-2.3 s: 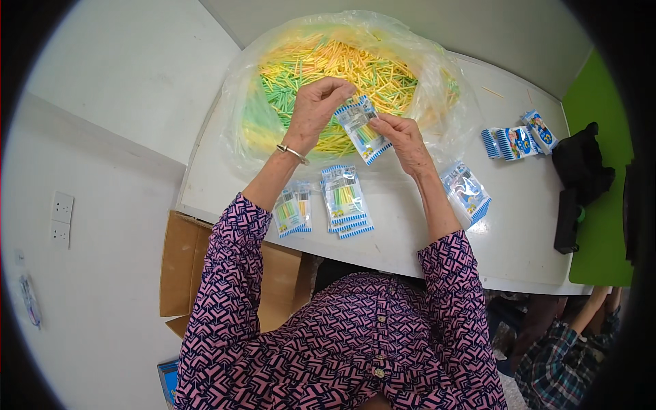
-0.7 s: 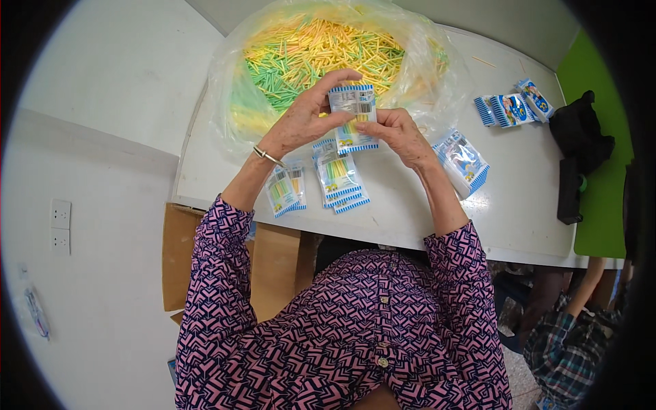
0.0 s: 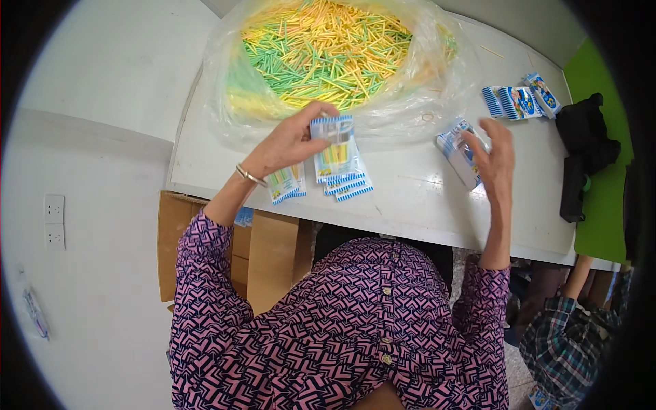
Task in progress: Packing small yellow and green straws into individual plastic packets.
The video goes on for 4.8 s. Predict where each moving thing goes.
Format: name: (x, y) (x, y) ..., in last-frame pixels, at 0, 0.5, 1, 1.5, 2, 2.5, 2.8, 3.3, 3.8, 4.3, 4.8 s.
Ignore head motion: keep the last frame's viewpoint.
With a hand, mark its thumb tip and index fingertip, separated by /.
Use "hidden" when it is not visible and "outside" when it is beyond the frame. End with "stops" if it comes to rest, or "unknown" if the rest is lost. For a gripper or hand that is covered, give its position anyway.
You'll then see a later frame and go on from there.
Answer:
blue-striped plastic packet: (460, 149) (469, 144) (410, 116) (392, 136) (390, 131) (393, 132) (394, 130) (398, 72) (355, 43) stops
bunch of yellow and green straws: hidden hidden hidden hidden hidden hidden hidden (305, 43) (315, 43) stops
left hand: (329, 144)/(335, 116) (350, 124)/(347, 103) (406, 115)/(406, 111) (387, 120)/(387, 114) (329, 83)/(330, 77) (318, 97)/(314, 86) (314, 89)/(316, 79) (311, 49)/(313, 56) (337, 43)/(346, 40) (342, 42)/(338, 41) (329, 38)/(336, 38)
right hand: (464, 135)/(477, 122) (485, 149)/(490, 146) (428, 135)/(438, 118) (401, 136)/(404, 131) (404, 130)/(418, 142) (407, 131)/(419, 144) (408, 129)/(418, 143) (405, 79)/(397, 87) (363, 46)/(356, 40) (368, 47)/(359, 41) (362, 45)/(357, 38)

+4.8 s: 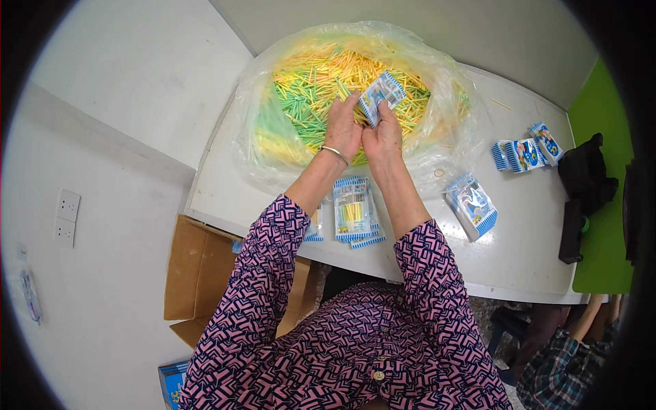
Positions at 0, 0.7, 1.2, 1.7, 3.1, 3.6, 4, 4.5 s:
blue-striped plastic packet: (381, 98) (389, 112) (384, 145) (385, 151) (384, 143) (369, 134) (376, 133) (381, 131)
bunch of yellow and green straws: (345, 95) (333, 93) (341, 88) (345, 96) (354, 104) (358, 114) (367, 131) hidden
left hand: (354, 91)/(360, 92) (333, 78)/(337, 85) (341, 69)/(346, 79) (345, 75)/(356, 86) (362, 100)/(375, 105) (346, 84)/(351, 90) (356, 95)/(362, 99) (361, 105)/(350, 77)
right hand: (383, 99)/(379, 92) (393, 111)/(387, 113) (388, 143)/(386, 152) (391, 148)/(385, 153) (384, 139)/(376, 140) (375, 133)/(368, 134) (378, 133)/(371, 133) (384, 129)/(375, 125)

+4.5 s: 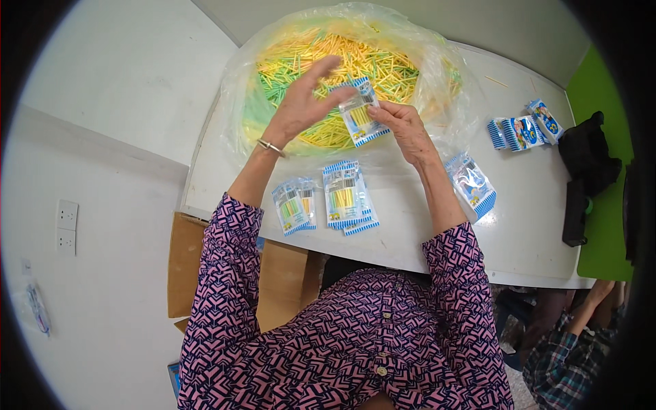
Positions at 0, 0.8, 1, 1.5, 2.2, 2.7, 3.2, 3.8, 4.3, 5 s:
blue-striped plastic packet: (361, 112) (362, 137) (361, 145) (358, 165) (326, 206) stops
blue-striped plastic packet: (473, 183) (473, 183) (473, 183) (473, 183) (465, 184) (477, 162) (476, 181) (417, 190) (401, 170) (411, 158)
left hand: (343, 88)/(330, 60) (357, 118)/(360, 96) (361, 132)/(366, 112) (356, 154)/(363, 134) (352, 152)/(351, 128) (420, 148)/(416, 125) (457, 159)/(461, 140) (411, 164)/(413, 158) (326, 125)/(324, 112) (313, 113)/(314, 104)
right hand: (370, 111)/(361, 107) (358, 143)/(354, 142) (358, 154)/(357, 153) (359, 173)/(360, 168) (470, 175)/(480, 165) (484, 161)/(490, 154) (479, 181)/(487, 173) (429, 179)/(439, 185) (411, 169)/(414, 175) (419, 156)/(419, 164)

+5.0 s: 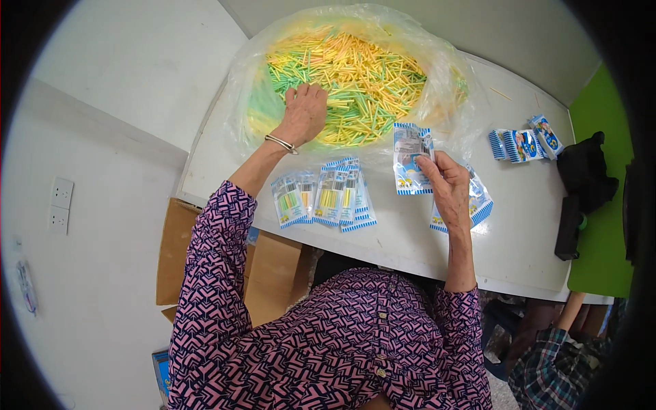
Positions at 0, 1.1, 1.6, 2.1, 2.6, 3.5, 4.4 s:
blue-striped plastic packet: (413, 159) (376, 68) (379, 129) (379, 138) (370, 121) (366, 124) (316, 202)
blue-striped plastic packet: (438, 217) (438, 217) (438, 217) (438, 217) (438, 217) (438, 217) (450, 206)
bunch of yellow and green straws: hidden (343, 96) (337, 67) (361, 86) (365, 109) hidden hidden
left hand: (319, 109)/(321, 100) (353, 94)/(358, 101) (347, 54)/(361, 68) (374, 88)/(390, 105) (353, 77)/(369, 78) (369, 115)/(373, 91) (354, 171)/(360, 153)
right hand: (421, 158)/(419, 167) (381, 69)/(376, 69) (382, 128)/(381, 135) (382, 136)/(379, 142) (376, 121)/(370, 123) (369, 134)/(363, 131) (466, 186)/(476, 179)

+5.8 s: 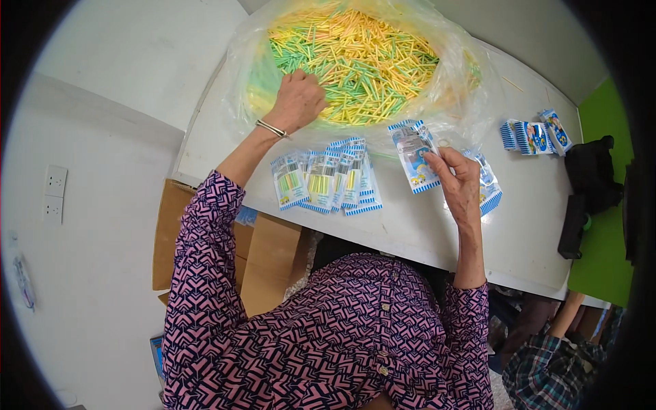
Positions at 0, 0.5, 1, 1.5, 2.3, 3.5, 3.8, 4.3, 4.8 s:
blue-striped plastic packet: (417, 156) (414, 161) (410, 151) (397, 66) (385, 96) (394, 126) (391, 121) (384, 131) (348, 155)
bunch of yellow straws: hidden hidden (325, 79) (356, 68) (331, 54) (373, 84) hidden hidden hidden
left hand: (333, 103)/(327, 100) (315, 113)/(310, 108) (321, 87)/(316, 80) (356, 55)/(360, 57) (328, 35)/(341, 42) (386, 81)/(397, 92) (382, 97)/(385, 86) (387, 116)/(389, 100) (356, 144)/(364, 130)
right hand: (429, 155)/(434, 168) (426, 159)/(428, 169) (421, 151)/(421, 160) (394, 74)/(385, 71) (396, 96)/(390, 100) (396, 130)/(388, 131) (395, 124)/(385, 121) (384, 140)/(375, 134) (431, 150)/(431, 144)

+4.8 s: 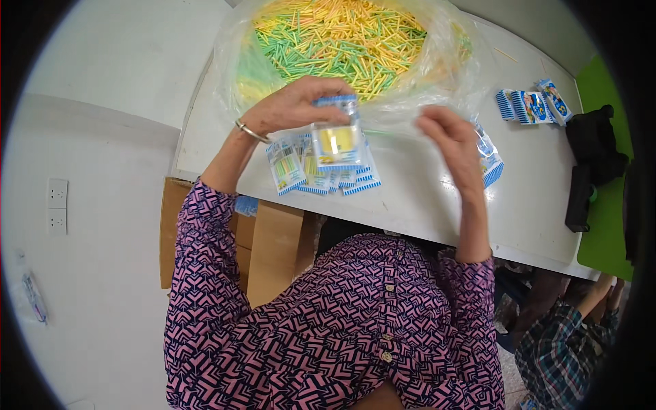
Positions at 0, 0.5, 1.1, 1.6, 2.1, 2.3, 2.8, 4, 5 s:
blue-striped plastic packet: (336, 133) (313, 151) stops
blue-striped plastic packet: (488, 156) (473, 147) (478, 137) (476, 136) (458, 144) (453, 148) (434, 151) (394, 133) (377, 44)
blue-striped plastic packet: hidden hidden hidden hidden hidden hidden (415, 171) (430, 152) (430, 152)
left hand: (346, 122)/(353, 108) (355, 124)/(353, 108) (467, 121)/(470, 103) (463, 118)/(462, 110) (418, 137)/(419, 121) (425, 146)/(426, 123) (426, 139)/(423, 134) (329, 75)/(328, 64) (341, 26)/(350, 33)
right hand: (425, 123)/(424, 117) (486, 149)/(491, 146) (486, 143)/(495, 128) (492, 139)/(496, 130) (475, 149)/(476, 143) (472, 149)/(469, 144) (441, 151)/(442, 145) (413, 133)/(415, 145) (380, 49)/(370, 43)

